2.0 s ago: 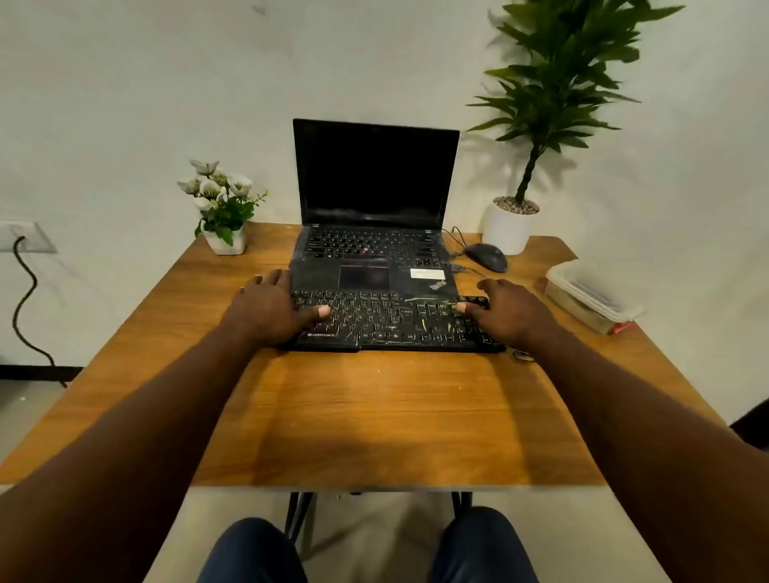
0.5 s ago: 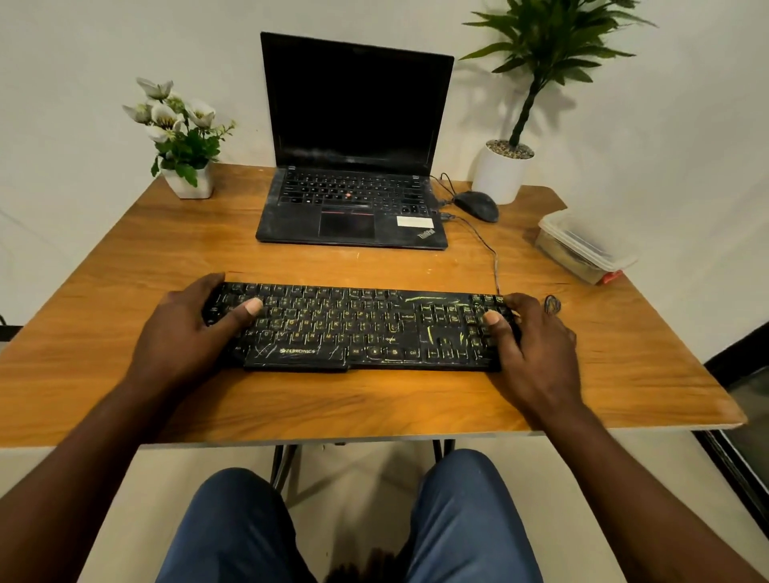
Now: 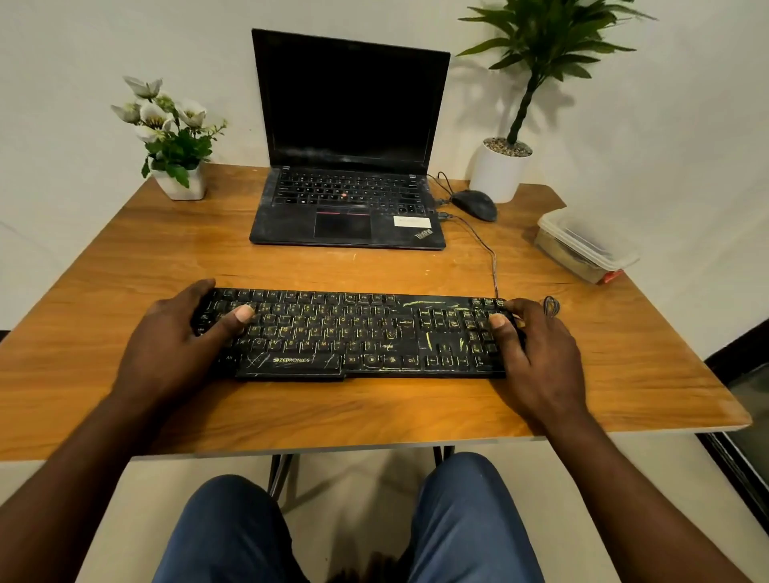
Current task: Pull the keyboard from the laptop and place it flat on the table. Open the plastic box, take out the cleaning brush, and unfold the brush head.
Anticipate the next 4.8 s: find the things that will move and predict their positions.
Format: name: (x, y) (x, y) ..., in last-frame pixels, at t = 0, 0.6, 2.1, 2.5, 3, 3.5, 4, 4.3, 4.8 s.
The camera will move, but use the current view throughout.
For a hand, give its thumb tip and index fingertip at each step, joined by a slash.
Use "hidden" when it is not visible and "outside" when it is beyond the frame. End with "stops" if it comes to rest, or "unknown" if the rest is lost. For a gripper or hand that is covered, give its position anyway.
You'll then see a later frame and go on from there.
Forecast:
black wired keyboard: (358, 333) (358, 334) (505, 339) stops
clear plastic box with red clips: (579, 255) (579, 255) (549, 262) (532, 275) (526, 273) (544, 279) (562, 296) (592, 307) (561, 338)
clear plastic lid: (588, 238) (588, 238) (562, 238) (543, 253) (543, 255) (572, 256) (590, 276) (618, 280) (638, 319)
left hand: (241, 307)/(211, 277) (243, 309)/(212, 278) (346, 388)/(321, 304) (342, 388)/(320, 314) (364, 396)/(346, 324) (519, 294)/(541, 236) (536, 300)/(597, 252) (570, 310)/(628, 252) (604, 357)/(627, 290)
right hand: (502, 313)/(507, 305) (500, 315)/(506, 308) (549, 261)/(590, 234) (530, 278)/(572, 247) (528, 281)/(575, 244) (535, 289)/(598, 245) (536, 298)/(619, 238) (565, 307)/(649, 250) (598, 363)/(651, 285)

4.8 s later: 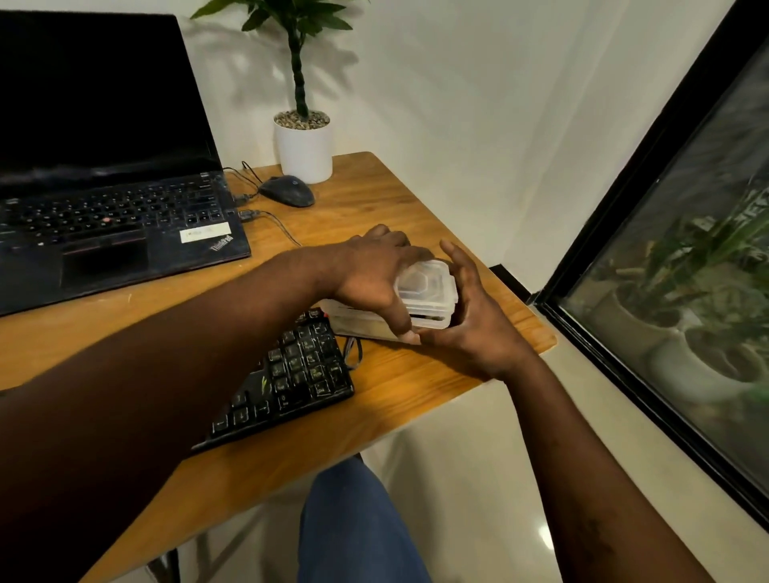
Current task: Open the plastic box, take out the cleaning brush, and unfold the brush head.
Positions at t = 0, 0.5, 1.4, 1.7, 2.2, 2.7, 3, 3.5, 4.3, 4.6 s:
clear plastic box with red clips: (379, 322) (400, 311) (401, 305) (402, 304) (399, 310) (426, 314) stops
clear plastic lid: (418, 292) (350, 207) (345, 248) (352, 243) stops
black cleaning brush: hidden (401, 306) (401, 306) (401, 306) (397, 300) (432, 261) (387, 260) (274, 292) (88, 386) (111, 416)
left hand: (414, 334)/(431, 251) (376, 197)/(381, 196) (310, 251)/(309, 228) (329, 247)/(322, 224) (381, 327)/(357, 244) (421, 346)/(377, 258) (396, 303)/(360, 219) (293, 325)/(254, 267) (58, 419)/(68, 346) (67, 374)/(102, 392)
right hand: (411, 342)/(445, 243) (422, 347)/(443, 259) (427, 342)/(425, 278) (445, 301)/(439, 265) (405, 310)/(396, 282) (436, 282)/(440, 223) (405, 272)/(411, 219) (283, 286)/(299, 244) (121, 357)/(143, 329) (100, 394)/(110, 330)

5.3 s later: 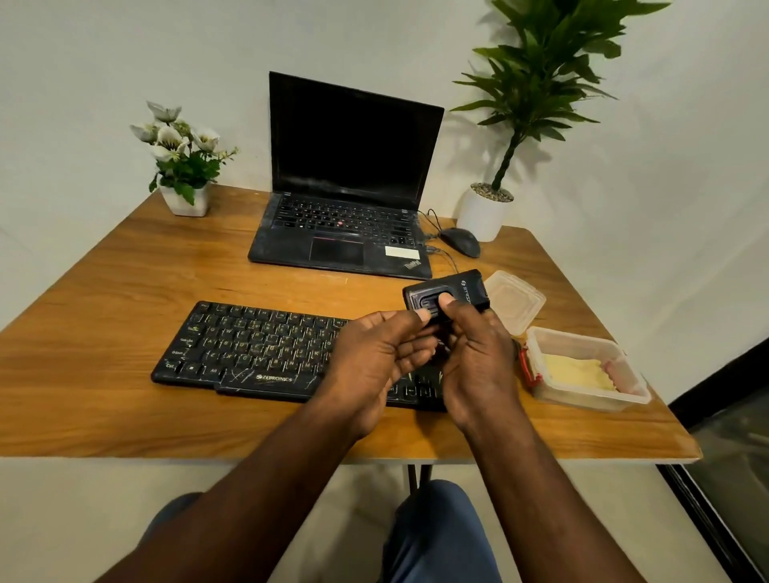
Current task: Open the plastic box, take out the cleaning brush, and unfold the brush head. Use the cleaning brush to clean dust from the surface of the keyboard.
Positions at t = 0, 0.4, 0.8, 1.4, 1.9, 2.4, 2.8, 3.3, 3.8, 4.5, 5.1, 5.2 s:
black wired keyboard: (318, 355) (318, 355) (318, 355) (318, 355) (318, 355) (341, 356) (324, 355) (327, 361) (326, 366) (318, 373) stops
black cleaning brush: (446, 296) (444, 294) (452, 291) (458, 298) (440, 303) (359, 296) (261, 280) (245, 287) (261, 289) (253, 296) (270, 293) (278, 288)
left hand: (423, 316)/(423, 320) (422, 318)/(421, 321) (431, 320)/(433, 321) (437, 320)/(435, 325) (411, 329)/(413, 328) (207, 371)/(178, 294) (222, 395)/(198, 272) (226, 396)/(201, 277) (232, 403)/(202, 284) (250, 328)/(224, 296) (270, 329)/(239, 293) (269, 332)/(239, 282)
right hand: (440, 301)/(440, 292) (435, 302)/(442, 288) (437, 306)/(450, 283) (447, 306)/(447, 288) (446, 297)/(443, 292) (356, 293)/(379, 271) (254, 272)/(277, 235) (243, 272)/(264, 260) (247, 285)/(278, 253) (242, 305)/(272, 262) (257, 311)/(289, 257) (266, 308)/(295, 254)

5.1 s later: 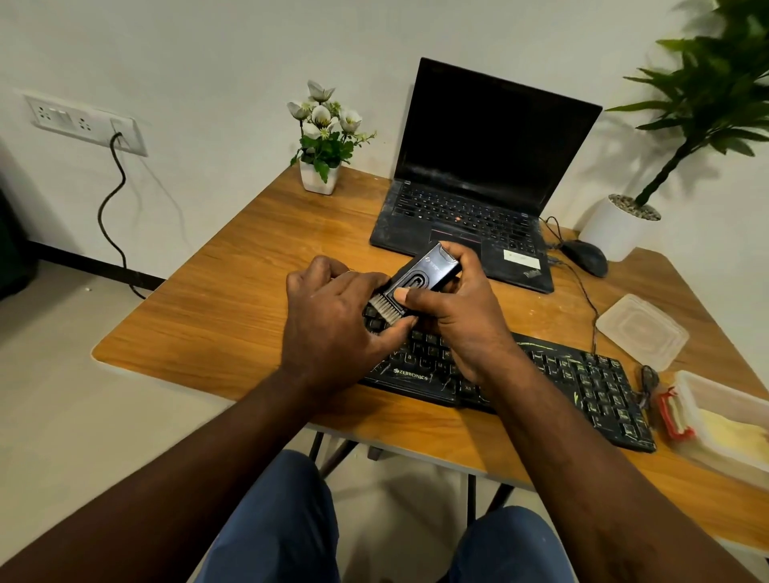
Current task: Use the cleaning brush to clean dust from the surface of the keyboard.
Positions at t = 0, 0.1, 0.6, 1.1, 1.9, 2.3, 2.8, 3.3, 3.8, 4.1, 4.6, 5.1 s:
black wired keyboard: (454, 373) (454, 373) (424, 360) (462, 360) (471, 362) (457, 359) (458, 360) (432, 366) (432, 364) (462, 358) (470, 358) (474, 360)
black cleaning brush: (416, 281) (423, 278) (390, 271) (374, 263) (416, 263) (374, 264) (350, 253) (339, 258) (348, 259) (421, 268) (426, 272) (440, 275)
left hand: (411, 317)/(381, 276) (413, 321)/(384, 266) (333, 380)/(334, 257) (334, 379)/(330, 261) (334, 385)/(326, 258) (333, 385)/(323, 255) (335, 385)/(322, 254) (336, 387)/(316, 249) (336, 387)/(316, 246) (336, 387)/(323, 248) (339, 383)/(332, 261) (343, 377)/(338, 272)
right hand: (398, 297)/(433, 248) (406, 295)/(439, 246) (375, 279)/(406, 233) (358, 270)/(392, 220) (402, 277)/(436, 225) (357, 267)/(392, 227) (339, 269)/(365, 211) (339, 285)/(332, 214) (343, 285)/(339, 219) (419, 292)/(405, 229) (423, 295)/(409, 232) (436, 298)/(426, 233)

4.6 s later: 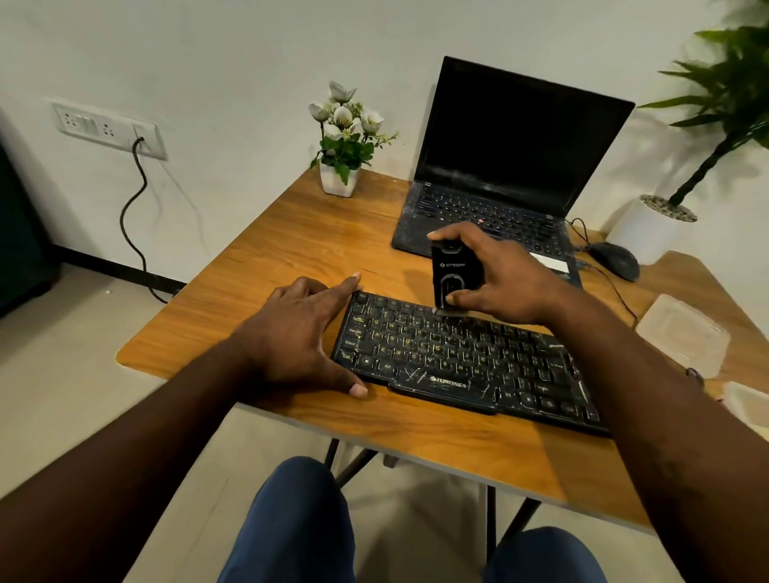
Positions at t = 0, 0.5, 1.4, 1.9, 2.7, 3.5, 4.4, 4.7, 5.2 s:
black wired keyboard: (505, 367) (509, 368) (515, 370) (515, 371) (526, 374) (519, 370) stops
black cleaning brush: (454, 275) (469, 279) (446, 279) (489, 285) (540, 299) (542, 297) (602, 312) stops
left hand: (366, 391)/(357, 265) (370, 386)/(363, 275) (371, 385)/(365, 274) (371, 385)/(368, 278) (427, 349)/(399, 270) (396, 293)/(380, 265) (397, 297)/(385, 278) (397, 296)/(386, 279) (415, 315)/(393, 284)
right hand: (451, 300)/(437, 234) (464, 303)/(455, 235) (443, 303)/(443, 235) (482, 308)/(496, 239) (524, 323)/(548, 252) (521, 318)/(572, 260) (583, 330)/(622, 269) (592, 338)/(603, 272) (584, 331)/(605, 266)

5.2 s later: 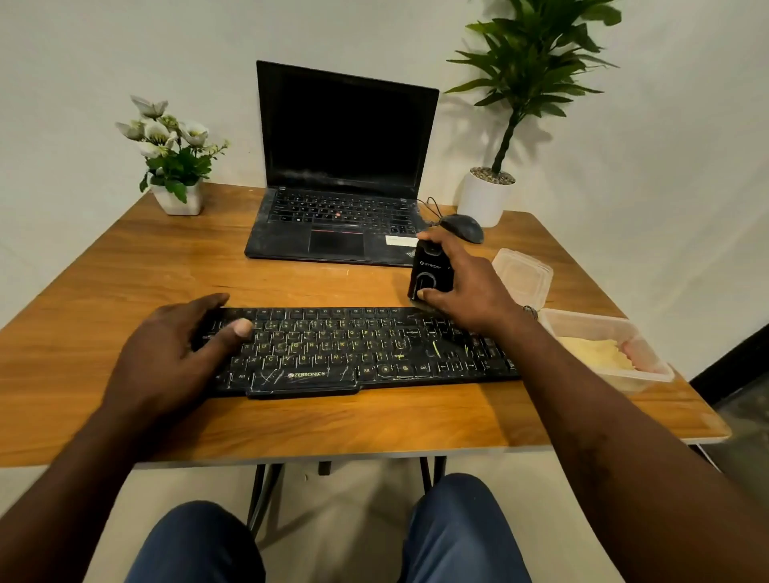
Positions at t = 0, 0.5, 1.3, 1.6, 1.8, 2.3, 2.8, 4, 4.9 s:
black cleaning brush: (430, 272) (441, 272) (447, 270) (426, 271) (418, 279) (416, 275) (423, 270) (444, 278) (453, 280)
left hand: (241, 320)/(230, 293) (285, 353)/(262, 311) (362, 387)/(339, 332) (361, 387)/(337, 332) (361, 385)/(335, 331) stops
right hand: (423, 295)/(424, 234) (429, 294)/(443, 233) (436, 293)/(448, 233) (415, 296)/(420, 234) (414, 306)/(409, 242) (411, 301)/(403, 238) (417, 295)/(410, 234) (444, 304)/(436, 245) (455, 305)/(445, 245)

